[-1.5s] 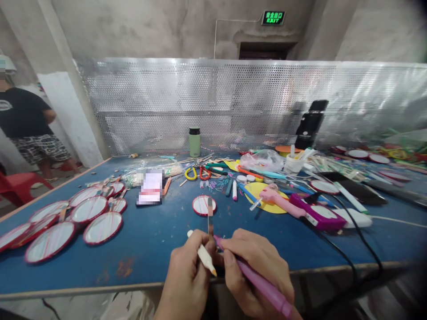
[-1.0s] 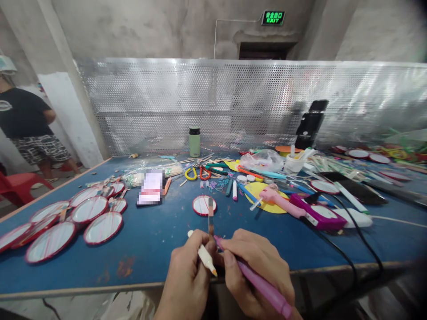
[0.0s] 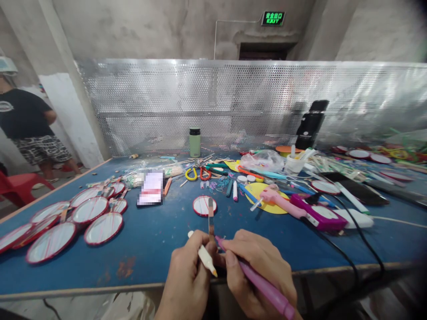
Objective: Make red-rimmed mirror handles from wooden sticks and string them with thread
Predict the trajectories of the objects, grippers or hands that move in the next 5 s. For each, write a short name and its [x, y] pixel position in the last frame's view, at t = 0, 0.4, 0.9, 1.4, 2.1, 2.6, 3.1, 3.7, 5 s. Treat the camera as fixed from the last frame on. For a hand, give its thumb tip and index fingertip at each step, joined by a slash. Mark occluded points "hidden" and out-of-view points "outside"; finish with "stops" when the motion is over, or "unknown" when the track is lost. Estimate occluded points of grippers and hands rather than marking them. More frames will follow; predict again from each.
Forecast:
pink marker: [256, 279] [254, 281] [253, 279] [255, 279] [255, 276] [253, 274] [253, 270] [250, 273] [255, 274]

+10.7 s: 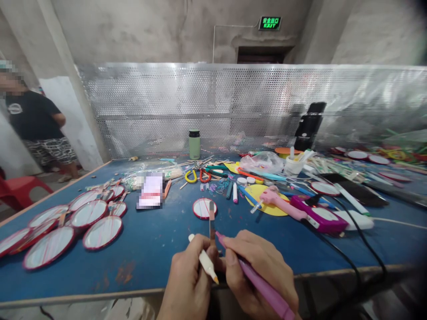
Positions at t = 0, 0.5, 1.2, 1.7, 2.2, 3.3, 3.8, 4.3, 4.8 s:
painted wooden stick: [212, 226] [212, 226] [212, 226] [212, 226] [210, 224] [227, 169] [225, 177] [236, 175] [239, 175]
cream marker with orange tip: [204, 259] [204, 260] [203, 259] [203, 259] [203, 260] [212, 177] [209, 184] [217, 190] [219, 192]
pink marker: [256, 278] [254, 281] [253, 285] [250, 286] [285, 256] [248, 204] [248, 202] hidden hidden
left hand: [217, 248]/[219, 264] [219, 247]/[218, 266] [218, 248]/[217, 265] [219, 248]/[216, 265] [218, 245]/[218, 262] [235, 177]/[226, 188] [231, 184]/[225, 196] [239, 191]/[236, 203] [239, 193]/[239, 205]
right hand: [233, 248]/[225, 243] [235, 252]/[226, 249] [232, 256]/[221, 254] [229, 258]/[218, 256] [256, 234]/[249, 225] [245, 199]/[244, 203] [248, 189]/[240, 191] [232, 203]/[222, 201] [234, 203]/[229, 209]

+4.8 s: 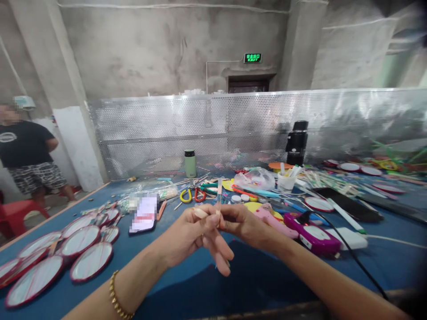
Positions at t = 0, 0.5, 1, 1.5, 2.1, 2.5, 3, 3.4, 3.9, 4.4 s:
painted wooden stick: [219, 196] [220, 198] [209, 192] [221, 250] [206, 236] [212, 239] [242, 219] [248, 222] [241, 225] [219, 253]
cream marker with orange tip: [202, 213] [205, 218] [221, 211] [230, 189] [240, 213] [233, 245] [261, 230] [268, 231] [264, 235] [225, 260]
left hand: [219, 214]/[220, 227] [222, 223]/[223, 231] [213, 220]/[214, 227] [232, 275]/[236, 285] [220, 252]/[218, 273] [225, 255]/[224, 261] [218, 259]/[222, 236] [162, 255]/[173, 233] [169, 252]/[188, 234] [157, 259]/[184, 238]
right hand: [214, 224]/[212, 231] [214, 228]/[220, 233] [224, 215]/[221, 217] [236, 201]/[235, 204] [231, 226]/[232, 232] [217, 251]/[217, 254] [237, 233]/[238, 236] [246, 234]/[246, 236] [240, 239]/[242, 242] [233, 269]/[240, 280]

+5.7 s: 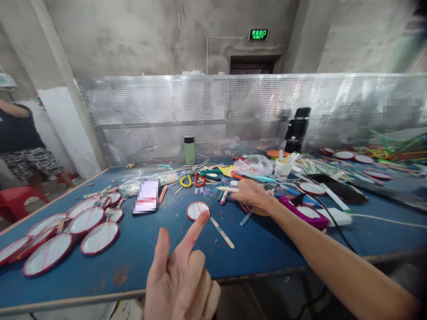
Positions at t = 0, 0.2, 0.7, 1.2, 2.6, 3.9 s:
cream marker with orange tip: [229, 189] [243, 174] [253, 193] [255, 175] [230, 219] [219, 242]
pink marker: [242, 204] [246, 194] [234, 218] [250, 194] [235, 200] [235, 200]
left hand: [174, 233]/[209, 213] [177, 230]/[209, 212] [193, 228]/[228, 220] [188, 230]/[219, 219] [182, 233]/[213, 220] [183, 238]/[226, 229]
right hand: [237, 195]/[239, 195] [239, 181]/[244, 188] [231, 201]/[232, 210] [242, 183]/[250, 195] [230, 244]/[234, 248] [224, 258]/[223, 264]

